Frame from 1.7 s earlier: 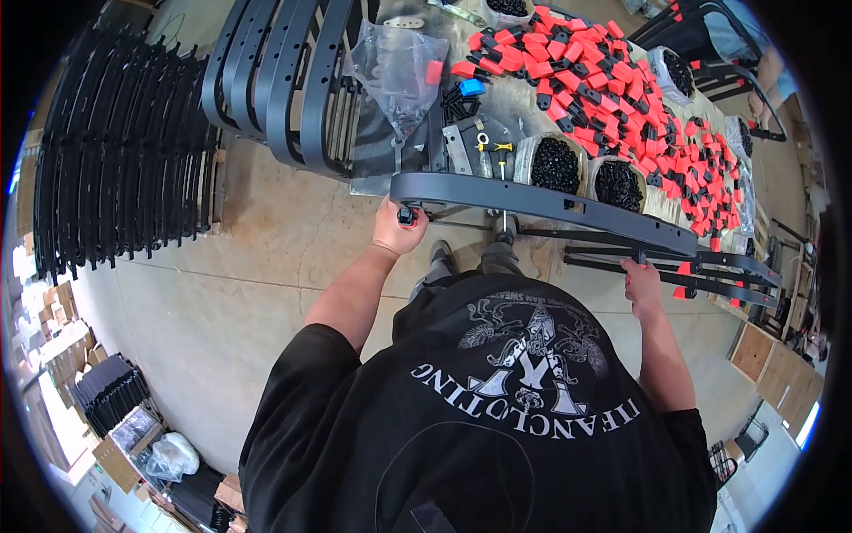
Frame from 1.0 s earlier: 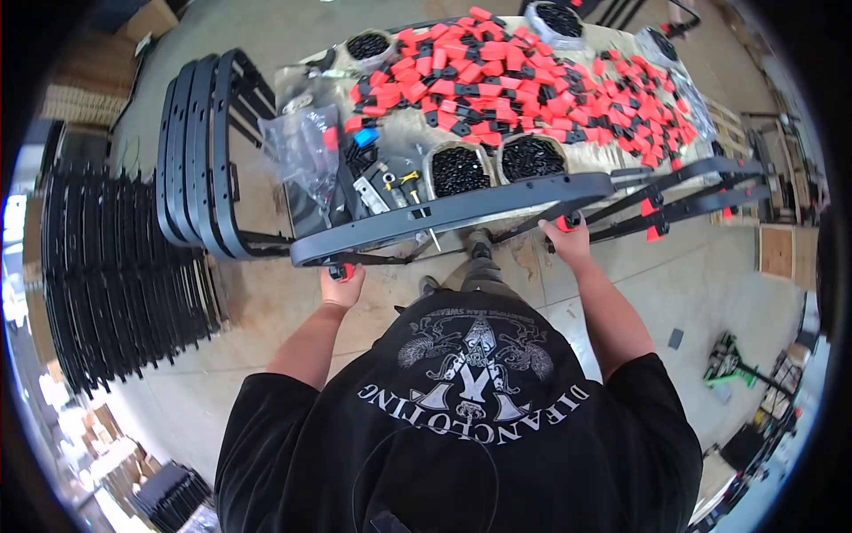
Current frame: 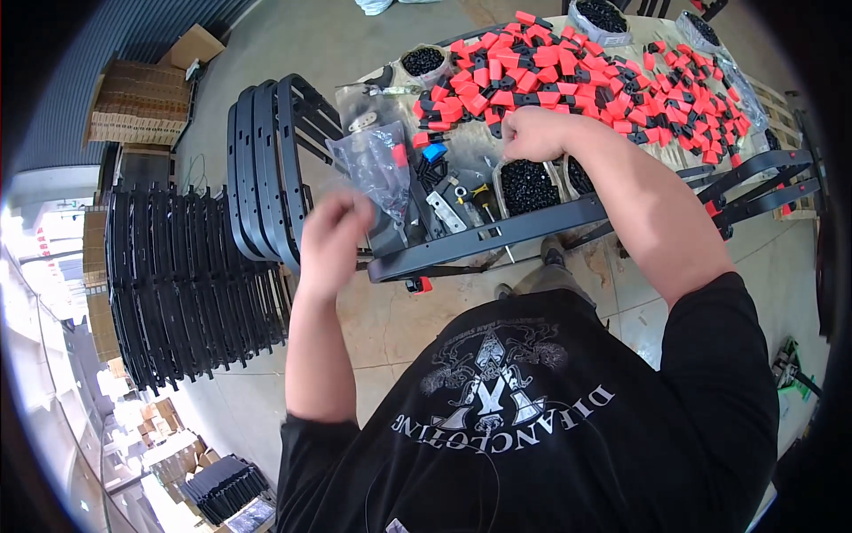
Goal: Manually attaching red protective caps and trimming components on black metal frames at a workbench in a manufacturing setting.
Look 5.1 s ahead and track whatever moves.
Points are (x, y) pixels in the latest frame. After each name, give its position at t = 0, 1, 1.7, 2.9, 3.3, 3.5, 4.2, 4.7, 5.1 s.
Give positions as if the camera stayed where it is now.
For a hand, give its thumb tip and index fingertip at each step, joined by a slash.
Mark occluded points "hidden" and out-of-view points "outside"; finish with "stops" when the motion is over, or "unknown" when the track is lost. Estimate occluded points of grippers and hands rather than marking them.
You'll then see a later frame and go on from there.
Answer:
left hand: (368, 213)/(369, 208) (380, 203)/(378, 195) (390, 197)/(391, 189) (479, 243)/(476, 225) (481, 242)/(477, 232) (483, 242)/(478, 232) (480, 208)/(478, 185) (472, 224)/(475, 217) (549, 220)/(541, 181)
right hand: (508, 157)/(514, 148) (505, 157)/(510, 149) (514, 152)/(520, 144) (522, 139)/(535, 136) (517, 137)/(529, 132) (516, 136)/(530, 133) (512, 137)/(527, 135) stops

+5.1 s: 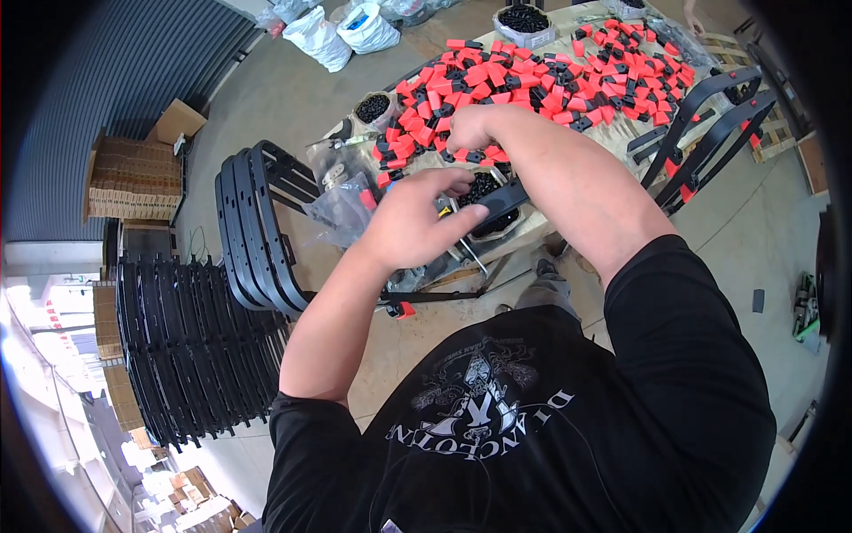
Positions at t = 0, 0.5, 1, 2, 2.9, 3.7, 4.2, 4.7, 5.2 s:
black metal frame with red latches: (486, 208) (487, 211) (446, 228) (454, 226) (583, 287) (760, 160) (753, 122) (738, 159) (738, 159)
small red and black insert: (426, 236) (427, 237) (428, 237) (431, 236) (548, 289) (769, 167) (755, 143) hidden hidden
left hand: (473, 212)/(462, 181) (501, 241)/(470, 207) (429, 209)/(425, 197) (409, 226)/(414, 213) (446, 288)/(438, 315) (742, 179)/(729, 196) (733, 144)/(718, 143) (566, 314)/(551, 313) (251, 310)/(252, 314)
right hand: (450, 155)/(464, 147) (444, 161)/(457, 155) (453, 152)/(471, 150) (461, 148)/(478, 142) (698, 235)/(695, 225) (808, 234)/(801, 230) (688, 394)/(681, 399) (700, 288)/(699, 288) (648, 293)/(652, 293)

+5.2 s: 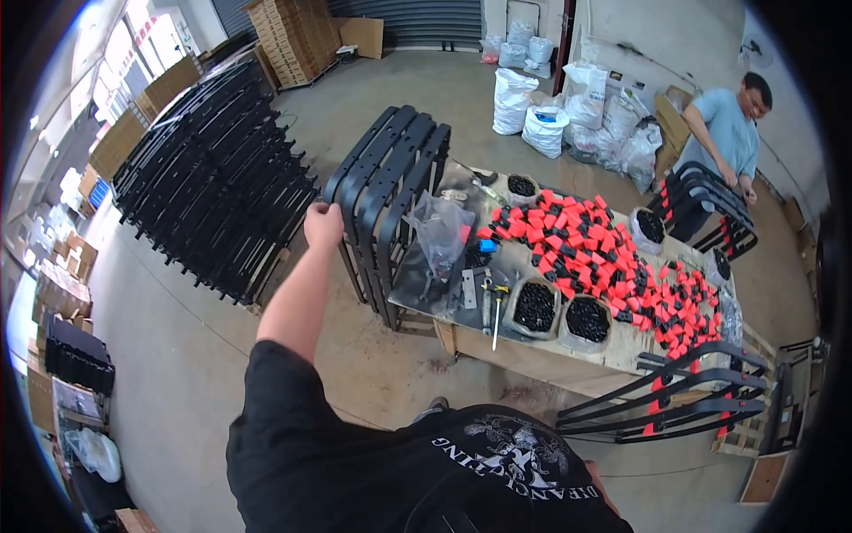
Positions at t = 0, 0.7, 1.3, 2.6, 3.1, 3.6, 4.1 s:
black metal frame: (357, 149) (313, 147) (293, 309) (534, 367) (548, 321) (537, 302) (546, 303)
left hand: (335, 205)/(327, 208) (295, 188)/(294, 196) (367, 346)/(374, 358) (382, 322)/(390, 341) (437, 272)/(442, 285) (437, 255)/(440, 270) (440, 257)/(446, 269)
right hand: (572, 461)/(574, 464) (563, 475)/(571, 473) (552, 404)/(556, 406) (617, 378)/(623, 365) (623, 350)/(630, 341) (615, 332)/(623, 321) (569, 361)/(576, 356)

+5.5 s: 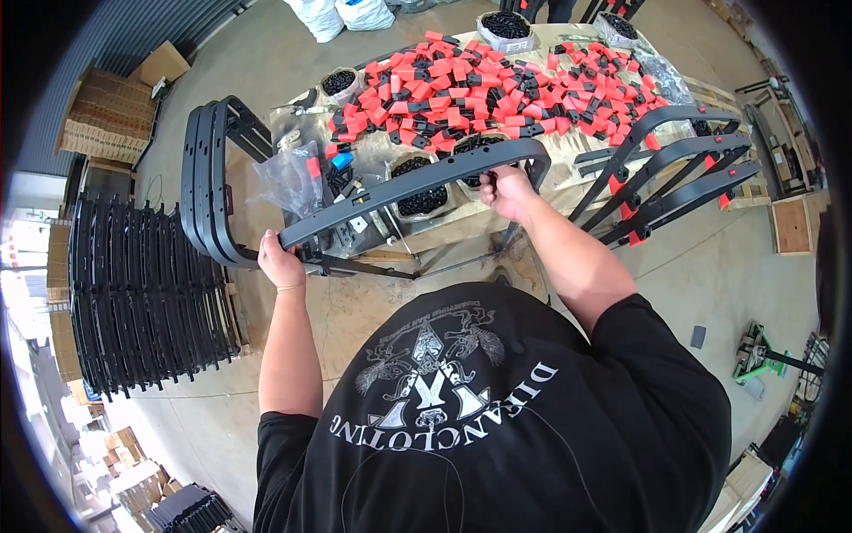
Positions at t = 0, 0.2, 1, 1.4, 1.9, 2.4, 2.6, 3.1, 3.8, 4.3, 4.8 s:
red and black plastic cap: hidden hidden hidden hidden hidden hidden hidden (416, 133) (392, 221) (466, 253) (489, 241)
handful of black bolts: (487, 180) (502, 207) (574, 282) (576, 271) (497, 240) (541, 261) (560, 282) (579, 288) (576, 269) (539, 235) (511, 255)
left hand: (267, 232)/(283, 237) (269, 250)/(277, 250) (431, 199)/(431, 186) (422, 187)/(420, 185) (476, 208)/(465, 202) (448, 145)/(437, 131) (453, 137)/(442, 116) (420, 143)/(406, 133) (392, 195)/(396, 194) (482, 239)/(478, 226) (504, 247)/(497, 232)
right hand: (490, 168)/(489, 173) (501, 192)/(498, 198) (568, 270)/(573, 274) (570, 258)/(570, 263) (498, 213)/(494, 228) (536, 239)/(544, 260) (557, 265)/(559, 284) (574, 274)/(575, 284) (568, 257)/(572, 264) (538, 219)/(529, 220) (503, 230)/(494, 238)

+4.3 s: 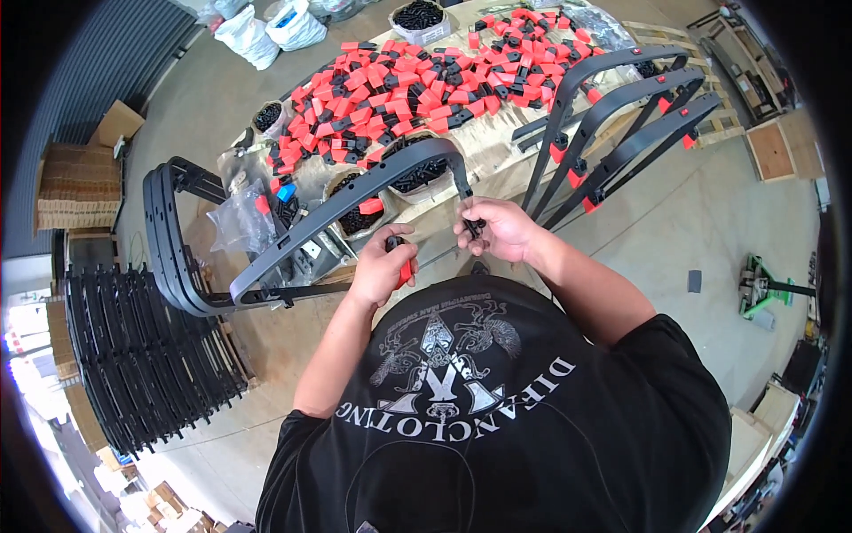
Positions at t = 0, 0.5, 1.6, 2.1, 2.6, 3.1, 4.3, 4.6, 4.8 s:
red and black plastic cap: (402, 264) (418, 249) (468, 228) (479, 225) (472, 214) (471, 210) (478, 214) (467, 201) (466, 199)
handful of black bolts: (474, 228) (446, 256) (500, 206) (497, 202) (490, 199) hidden hidden hidden hidden
left hand: (413, 247)/(411, 234) (433, 252)/(424, 238) (480, 214)/(482, 214) (485, 213)/(486, 207) (477, 206)/(475, 197) (467, 211)/(470, 207) (486, 225)/(483, 211) (458, 211)/(449, 209) (448, 200)/(448, 202)
right hand: (469, 213)/(461, 215) (433, 233)/(426, 242) (486, 191)/(486, 193) (485, 187)/(482, 189) (477, 185)/(477, 189) (469, 186)/(477, 193) (471, 181)/(454, 205) (473, 191)/(473, 209) (471, 196)/(479, 196)

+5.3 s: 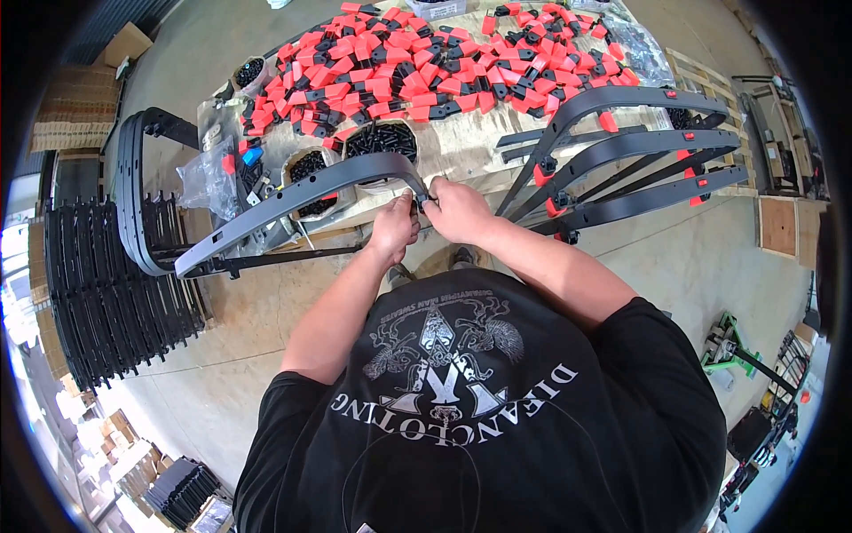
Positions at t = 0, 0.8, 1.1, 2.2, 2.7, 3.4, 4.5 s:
left hand: (410, 193)/(416, 208) (407, 190)/(412, 209) (406, 198)/(414, 215) (411, 210)/(410, 209) (389, 194)/(394, 201) (406, 195)/(410, 202) (334, 181)/(326, 179)
right hand: (431, 204)/(440, 198) (430, 205)/(438, 198) (429, 205)/(439, 198) (429, 206)/(438, 199) (428, 207)/(436, 199) (429, 206)/(438, 199) (447, 217)/(458, 218)

